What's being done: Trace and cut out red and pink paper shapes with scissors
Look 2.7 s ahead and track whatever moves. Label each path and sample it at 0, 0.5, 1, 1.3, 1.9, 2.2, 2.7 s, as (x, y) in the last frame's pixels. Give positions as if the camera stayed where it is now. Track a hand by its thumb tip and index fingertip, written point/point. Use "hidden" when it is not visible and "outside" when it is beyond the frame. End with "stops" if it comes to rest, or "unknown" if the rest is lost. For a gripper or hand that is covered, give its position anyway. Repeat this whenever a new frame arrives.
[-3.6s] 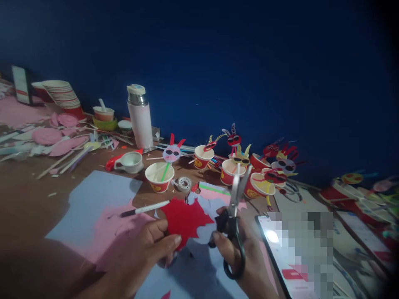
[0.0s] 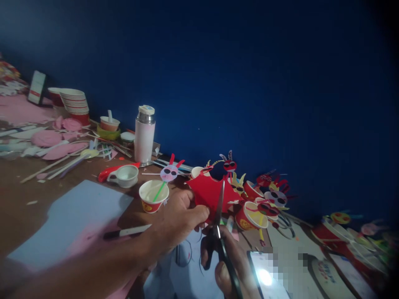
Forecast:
jagged red paper piece: (211, 193) (212, 194) (212, 195) (214, 197) (213, 198) (221, 194) (218, 198)
right hand: (218, 267)/(204, 238) (217, 266)/(205, 236) (216, 265)/(203, 240) (211, 263)/(202, 240) (212, 265)/(203, 240) (217, 255)/(205, 235) (208, 262)/(201, 239)

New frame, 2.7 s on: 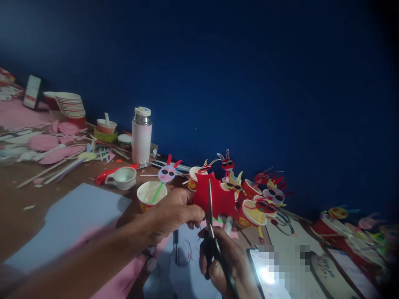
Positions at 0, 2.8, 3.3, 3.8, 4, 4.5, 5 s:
jagged red paper piece: (214, 197) (216, 200) (215, 202) (215, 203) (215, 202) (221, 202) (219, 204)
left hand: (201, 216)/(203, 217) (204, 213)/(205, 217) (202, 216)/(203, 220) (201, 217)/(204, 220) (202, 216)/(204, 219) (207, 205)/(205, 212) (201, 208)/(200, 213)
right hand: (205, 261)/(199, 238) (211, 260)/(196, 241) (212, 264)/(198, 242) (208, 272)/(198, 242) (209, 267)/(199, 238) (213, 263)/(200, 238) (207, 265)/(198, 239)

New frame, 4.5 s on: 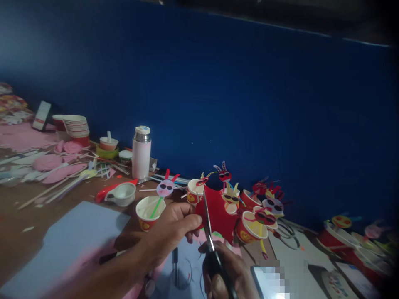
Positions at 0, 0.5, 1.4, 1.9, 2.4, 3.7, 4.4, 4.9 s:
jagged red paper piece: (216, 214) (215, 217) (214, 221) (217, 218) (218, 221) (218, 229) (218, 232) (218, 233)
left hand: (203, 218)/(201, 226) (197, 221)/(197, 226) (197, 223)/(197, 227) (202, 216)/(199, 227) (201, 223)/(201, 228) (199, 227)/(199, 233) (197, 230)/(197, 234) (198, 231)/(198, 234)
right hand: (210, 279)/(199, 254) (205, 282)/(196, 256) (211, 286)/(201, 248) (213, 284)/(205, 248) (211, 282)/(202, 251) (210, 293)/(201, 249) (213, 271)/(204, 246) (210, 285)/(210, 251)

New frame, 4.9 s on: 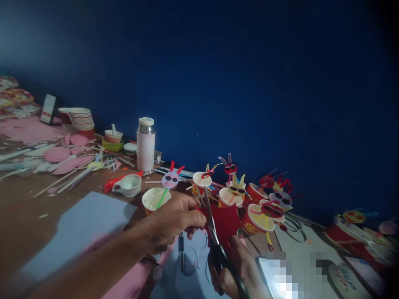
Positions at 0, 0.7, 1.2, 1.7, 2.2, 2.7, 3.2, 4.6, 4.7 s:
black-handled scissors: (216, 244) (220, 240) (216, 243) (214, 244) (219, 240) (216, 242) (214, 245) (247, 243) (245, 240)
jagged red paper piece: (226, 225) (233, 220) (226, 227) (222, 229) (228, 225) (222, 233) (223, 235) (241, 216) (239, 216)
left hand: (205, 222)/(205, 225) (214, 211)/(211, 221) (206, 216)/(207, 218) (203, 217)/(202, 221) (209, 211)/(205, 220) (202, 214)/(197, 220) (201, 216)/(195, 221) (213, 259)/(208, 263) (212, 261)/(206, 265)
right hand: (217, 274)/(215, 242) (219, 268)/(217, 240) (215, 276)/(212, 250) (213, 275)/(210, 235) (220, 268)/(213, 234) unknown

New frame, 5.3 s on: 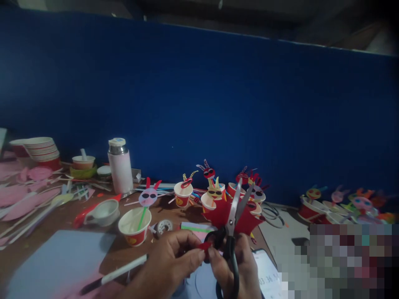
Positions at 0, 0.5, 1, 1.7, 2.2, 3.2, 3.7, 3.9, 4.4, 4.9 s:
black-handled scissors: (229, 234) (191, 250) (192, 252) (198, 251) (197, 253) (195, 254) (196, 255) (196, 256) (199, 246) (197, 252)
jagged red paper piece: (231, 218) (186, 229) (179, 237) (182, 239) (182, 241) (179, 244) (178, 245) (179, 246) (186, 239) (181, 242)
left hand: (207, 251)/(202, 256) (172, 218)/(171, 220) (176, 223)/(171, 230) (179, 230)/(177, 229) (177, 230)/(179, 229) (174, 233)/(174, 233) (173, 234)/(175, 234) (174, 233)/(176, 233) (184, 226)/(182, 232) (182, 229)/(179, 238)
right hand: (206, 246)/(220, 240) (195, 249)/(194, 253) (188, 260)/(187, 247) (189, 251)/(186, 247) (196, 239)/(189, 254) (184, 249)/(180, 250) (190, 243)/(188, 255) (194, 241)/(193, 259) (197, 235)/(199, 255) (197, 235)/(189, 250)

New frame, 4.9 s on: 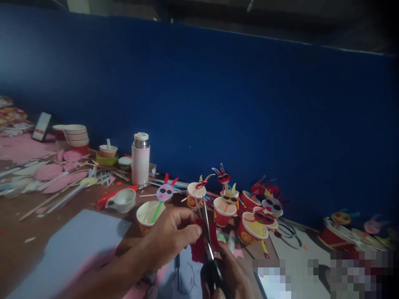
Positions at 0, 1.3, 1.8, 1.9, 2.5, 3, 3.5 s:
left hand: (204, 228)/(200, 236) (193, 233)/(190, 235) (202, 226)/(194, 238) (199, 228)/(192, 238) (194, 232)/(186, 238) (190, 235)/(187, 240) (189, 235)/(187, 241)
right hand: (212, 237)/(201, 251) (211, 257)/(202, 251) (214, 236)/(201, 247) (211, 236)/(199, 251) (210, 245)/(203, 259) (209, 269)/(202, 255) (214, 248)/(205, 260)

